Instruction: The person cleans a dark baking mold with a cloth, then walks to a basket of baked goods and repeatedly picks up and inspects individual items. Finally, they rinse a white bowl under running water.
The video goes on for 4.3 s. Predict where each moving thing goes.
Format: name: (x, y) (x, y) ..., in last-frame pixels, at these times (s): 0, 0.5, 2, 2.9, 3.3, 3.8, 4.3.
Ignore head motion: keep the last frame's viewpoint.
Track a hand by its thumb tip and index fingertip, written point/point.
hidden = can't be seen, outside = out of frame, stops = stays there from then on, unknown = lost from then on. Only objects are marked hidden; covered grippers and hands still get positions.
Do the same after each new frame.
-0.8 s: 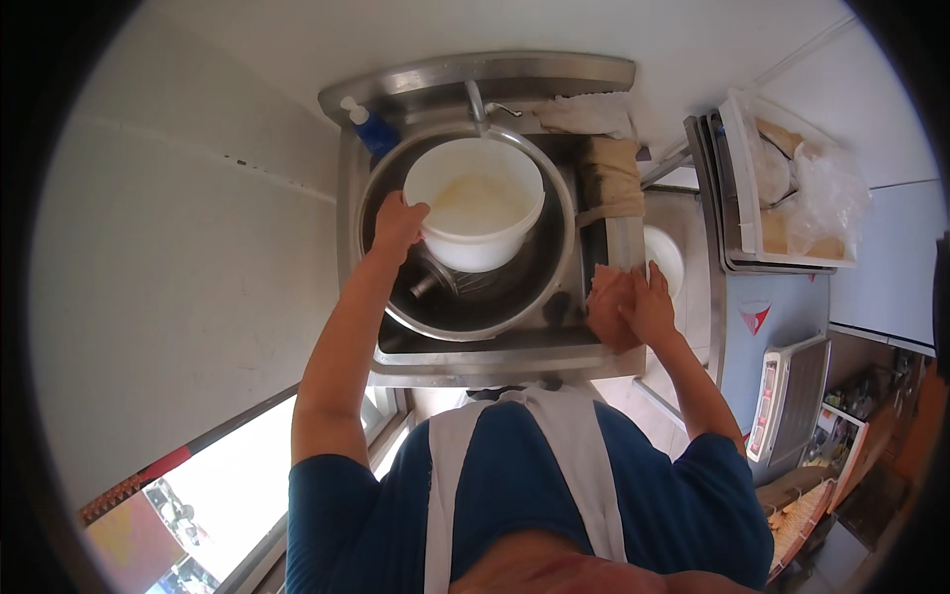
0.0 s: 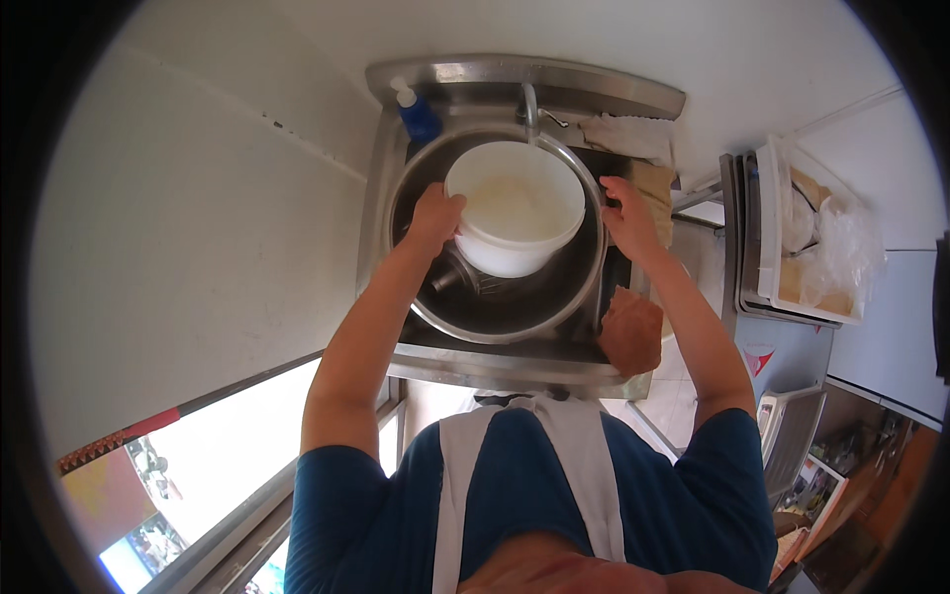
white plastic bowl: (514, 205) (511, 207) (505, 243) (517, 261) (513, 252) (510, 250) (511, 259)
orange-brown cleaning cloth: (631, 331) (631, 331) (637, 328) (533, 237) (499, 221) (497, 251) (532, 245)
left hand: (460, 200)/(458, 195) (458, 197)/(458, 196) (434, 258)/(434, 222) (455, 263)/(452, 231) (448, 258)/(446, 227) stops
right hand: (600, 207)/(601, 180) (597, 187)/(606, 160) (647, 330)/(660, 318) (520, 269)/(512, 242) (498, 257)/(498, 240) (477, 291)/(464, 280) (534, 263)/(535, 253)

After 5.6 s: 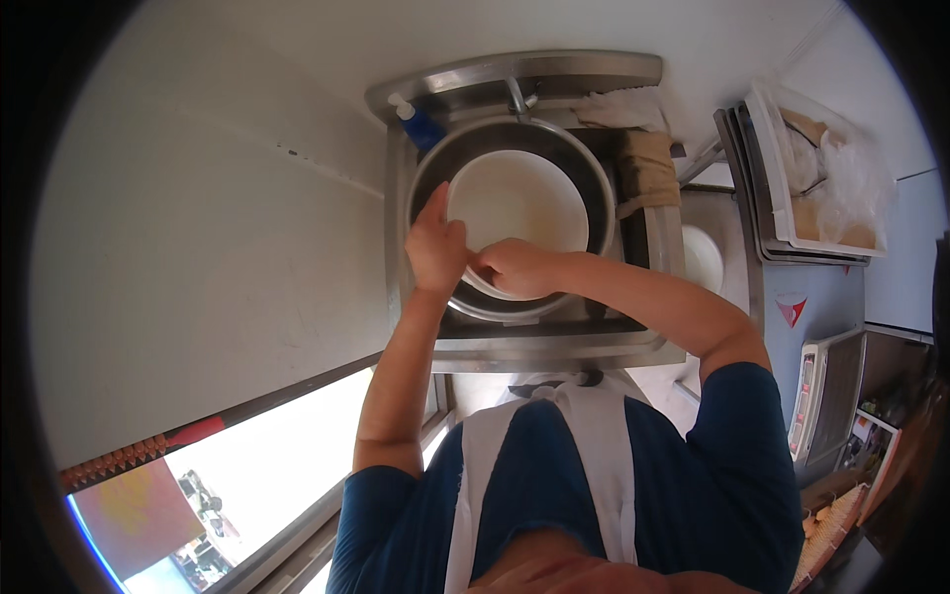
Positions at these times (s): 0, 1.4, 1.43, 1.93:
white plastic bowl: (517, 221) (420, 115) (418, 115) (517, 202)
orange-brown cleaning cloth: (484, 272) (542, 254) (547, 256) hidden
left hand: (448, 221)/(441, 186) (414, 166)/(449, 117) (412, 167)/(445, 116) (454, 208)/(448, 185)
right hand: (495, 273)/(475, 267) (558, 253)/(544, 237) (562, 249)/(548, 232) (565, 110)/(545, 90)

